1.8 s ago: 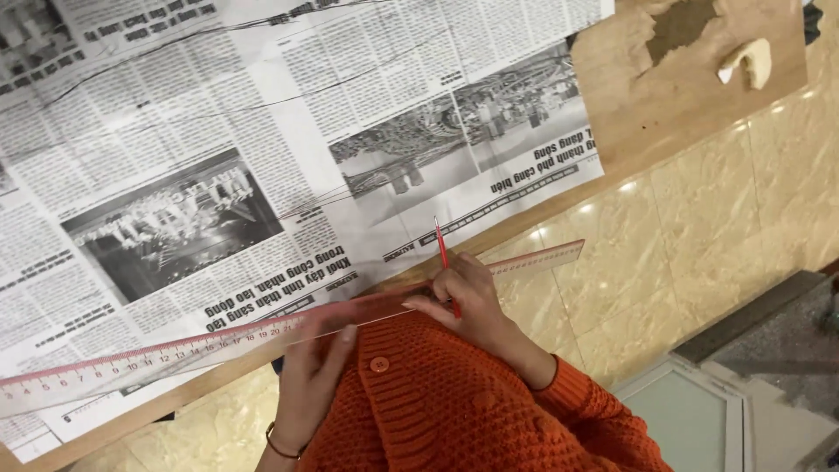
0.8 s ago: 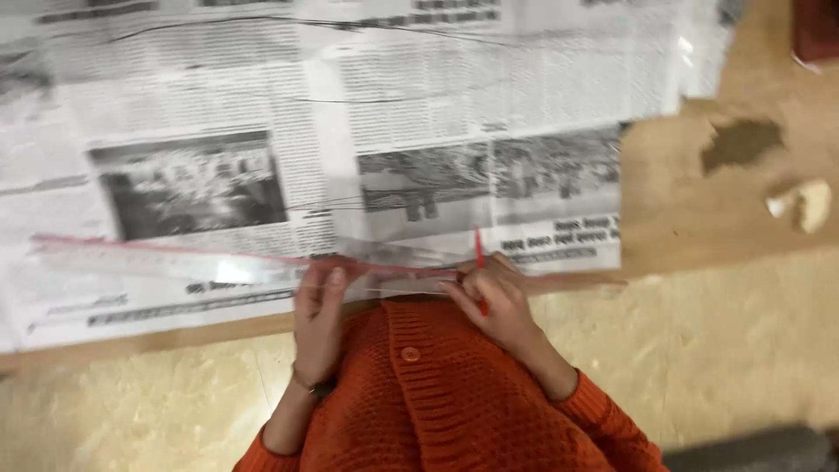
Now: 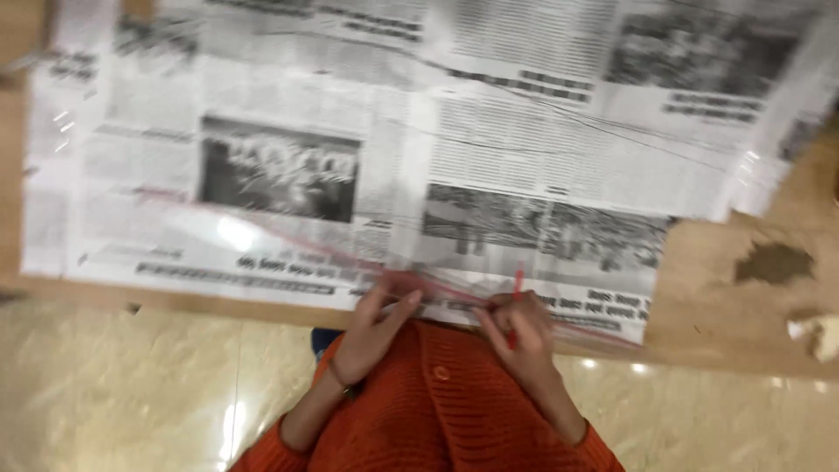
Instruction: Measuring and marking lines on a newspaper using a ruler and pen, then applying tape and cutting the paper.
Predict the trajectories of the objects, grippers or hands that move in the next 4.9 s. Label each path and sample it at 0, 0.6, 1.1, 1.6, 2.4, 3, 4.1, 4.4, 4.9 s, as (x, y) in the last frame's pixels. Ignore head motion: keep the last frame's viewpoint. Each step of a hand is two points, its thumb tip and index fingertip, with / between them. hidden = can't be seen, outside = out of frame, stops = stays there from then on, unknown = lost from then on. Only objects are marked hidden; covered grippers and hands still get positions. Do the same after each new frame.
long clear ruler with red edge: (387, 277) (381, 277) (384, 282) (296, 261) (266, 142) (266, 138) (266, 110) (261, 48) (254, 52)
red pen: (515, 304) (516, 302) (504, 306) (421, 295) (332, 240) (322, 237) (288, 141) (295, 101) (229, 146)
left hand: (415, 296)/(422, 289) (432, 295)/(434, 290) (428, 323)/(440, 319) (321, 308)/(341, 302) (59, 109)/(42, 93) (101, 73)/(68, 38) (9, 142)/outside outside outside
right hand: (479, 312)/(503, 333) (477, 310)/(501, 333) (471, 314)/(488, 335) (390, 312)/(408, 330) (310, 248)/(315, 262) (300, 239)/(307, 260) (269, 155)/(278, 174) (276, 112)/(279, 120) (214, 160)/(207, 146)

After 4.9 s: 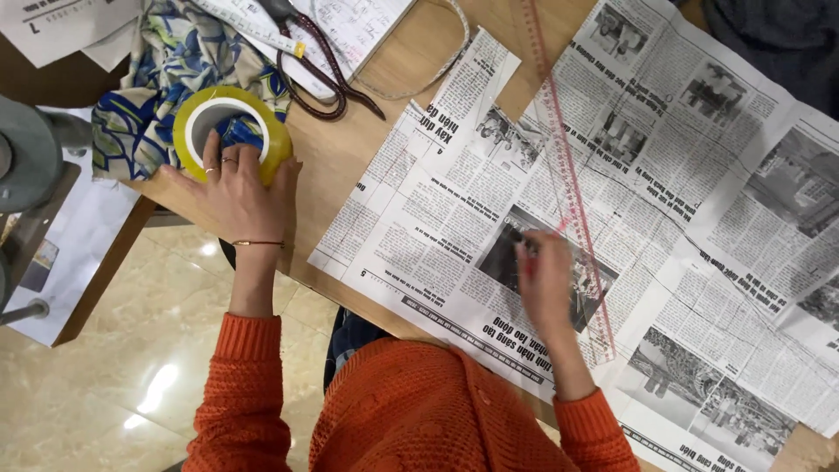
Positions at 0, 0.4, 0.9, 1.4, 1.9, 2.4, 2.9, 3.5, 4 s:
red pen: (545, 245) (482, 258) (476, 302) (478, 337) (474, 376) (478, 377) (416, 331) outside outside
left hand: (291, 158)/(260, 155) (282, 172)/(266, 162) outside outside (409, 300)/(426, 300) (413, 316)/(427, 324) (371, 288)/(381, 301) outside outside
right hand: (518, 246)/(524, 235) (464, 271)/(461, 255) (468, 321)/(458, 298) (475, 352)/(457, 333) (468, 381)/(465, 377) (471, 381)/(467, 378) (386, 331)/(386, 334) (309, 286)/(309, 255) (257, 218)/(269, 183)

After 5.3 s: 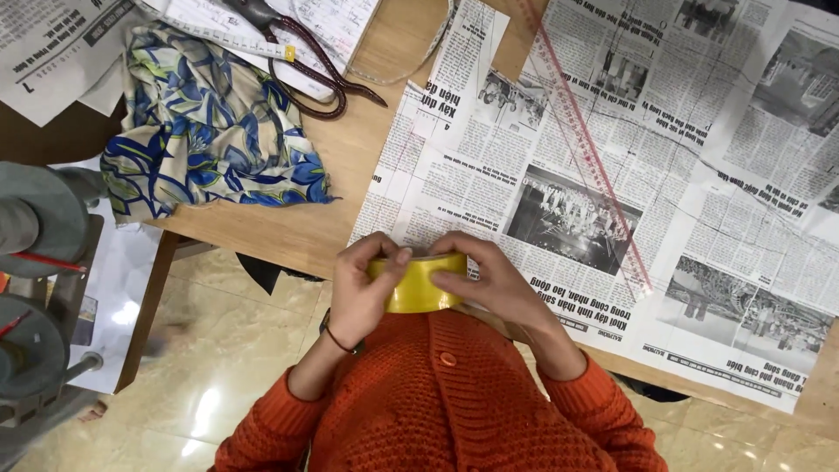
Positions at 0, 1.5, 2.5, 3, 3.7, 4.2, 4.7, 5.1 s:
yellow tape roll: (418, 281) (422, 283) (438, 277) (446, 281) (448, 286) (448, 289) (446, 265) (410, 232)
left hand: (409, 255)/(401, 267) (410, 248)/(403, 268) (420, 272)/(425, 264) (430, 288)/(443, 270) (438, 287)/(448, 272) (439, 286)/(446, 276) (450, 306)/(449, 265) (433, 266)/(415, 230)
right hand: (429, 283)/(425, 265) (444, 264)/(421, 255) (478, 225)/(449, 257) (476, 228)/(458, 262) (475, 229)/(461, 265) (472, 235)/(462, 272) (481, 195)/(447, 211) (423, 255)/(422, 228)

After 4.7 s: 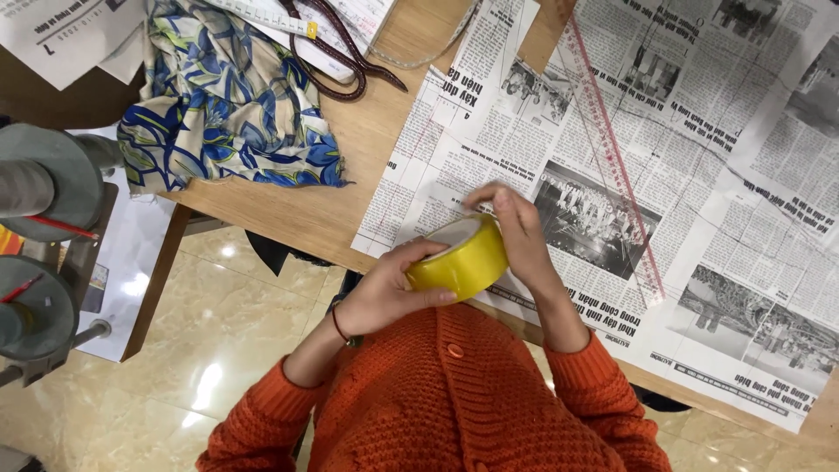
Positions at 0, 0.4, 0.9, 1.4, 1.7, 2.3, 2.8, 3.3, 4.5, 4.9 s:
yellow tape roll: (456, 258) (421, 221) (389, 207) (372, 200) (353, 186) (289, 171) (289, 171) (292, 172) (295, 173) (302, 166)
large tailor's scissors: (317, 31) (317, 31) (317, 31) (317, 31) (317, 31) (317, 31) (298, 8) (490, 111) (422, 164) (471, 66)
small piece of clear tape: hidden hidden hidden hidden hidden hidden hidden hidden (303, 167) (349, 200)
left hand: (460, 299)/(461, 258) (445, 258)/(428, 220) (414, 238)/(397, 210) (391, 225)/(378, 202) (378, 218)/(359, 191) (307, 174)/(302, 169) (301, 178)/(296, 170) (306, 174)/(303, 161) (301, 173)/(296, 139) (359, 196)/(318, 151)
right hand: (499, 189)/(462, 203) (435, 246)/(437, 218) (419, 200)/(421, 212) (389, 202)/(387, 188) (382, 163)/(386, 168) (288, 182)/(283, 160) (345, 81)/(341, 27) (501, 196)/(511, 144) (453, 204)/(428, 148) (467, 133)/(485, 67)

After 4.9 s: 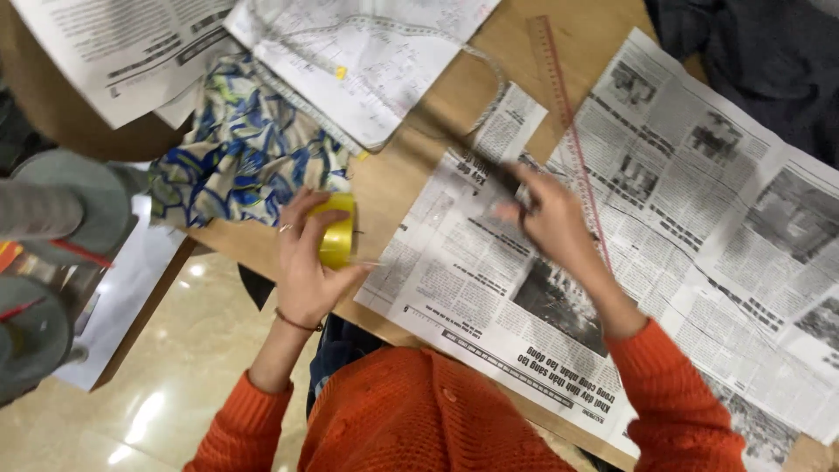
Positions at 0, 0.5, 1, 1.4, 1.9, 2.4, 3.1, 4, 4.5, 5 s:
yellow tape roll: (333, 231) (324, 250) (277, 198) (285, 194) stops
large tailor's scissors: (496, 170) (591, 49) (592, 68) stops
small piece of clear tape: (368, 265) (370, 268) (369, 249) (428, 268) (444, 256) (474, 242) (511, 209) (453, 171) stops
left hand: (379, 263)/(346, 216) (376, 271)/(350, 222) (386, 247)/(337, 202) (456, 269)/(411, 194) (459, 251)/(414, 210) (476, 250)/(471, 233) (455, 234)/(435, 202) (473, 251)/(455, 208) (472, 252)/(456, 204) (474, 253)/(455, 195)
right hand: (478, 214)/(500, 162) (588, 69)/(596, 29) (557, 99)/(567, 79) (480, 227)/(445, 237) (456, 265)/(456, 262) (489, 238)/(496, 236) (522, 190)/(518, 194) (459, 170)/(463, 173) (452, 176)/(462, 174) (457, 156)/(492, 145)

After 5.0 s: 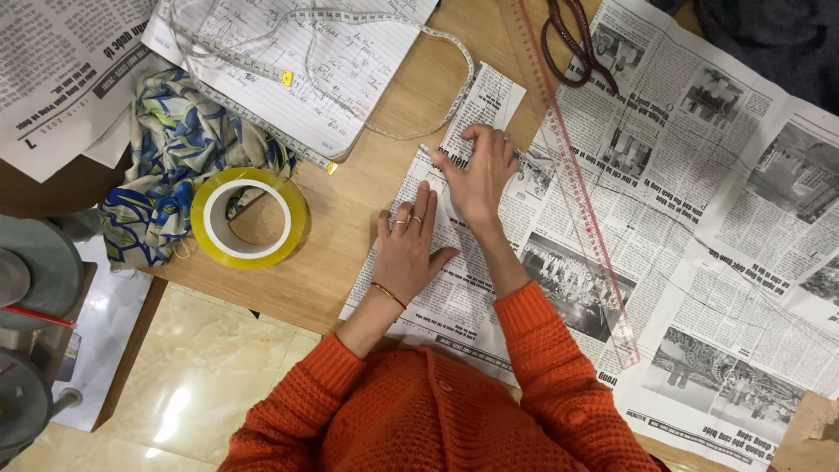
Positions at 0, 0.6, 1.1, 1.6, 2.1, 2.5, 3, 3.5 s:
long clear ruler with red edge: (570, 181) (570, 181) (570, 181) (570, 181) (570, 181) (570, 181) (575, 174) (570, 154)
left hand: (460, 253)/(433, 195) (446, 262)/(423, 214) (433, 267)/(422, 236) (428, 273)/(417, 242) (475, 320)/(475, 288) (533, 364)/(543, 331) (562, 361)/(578, 333) (530, 348)/(526, 309)
right hand: (431, 151)/(468, 135) (415, 180)/(464, 136) (456, 221)/(450, 193) (468, 198)/(461, 194) (566, 335)/(584, 323) (616, 369)/(643, 361) (613, 335)/(635, 318) (608, 308)/(628, 309)

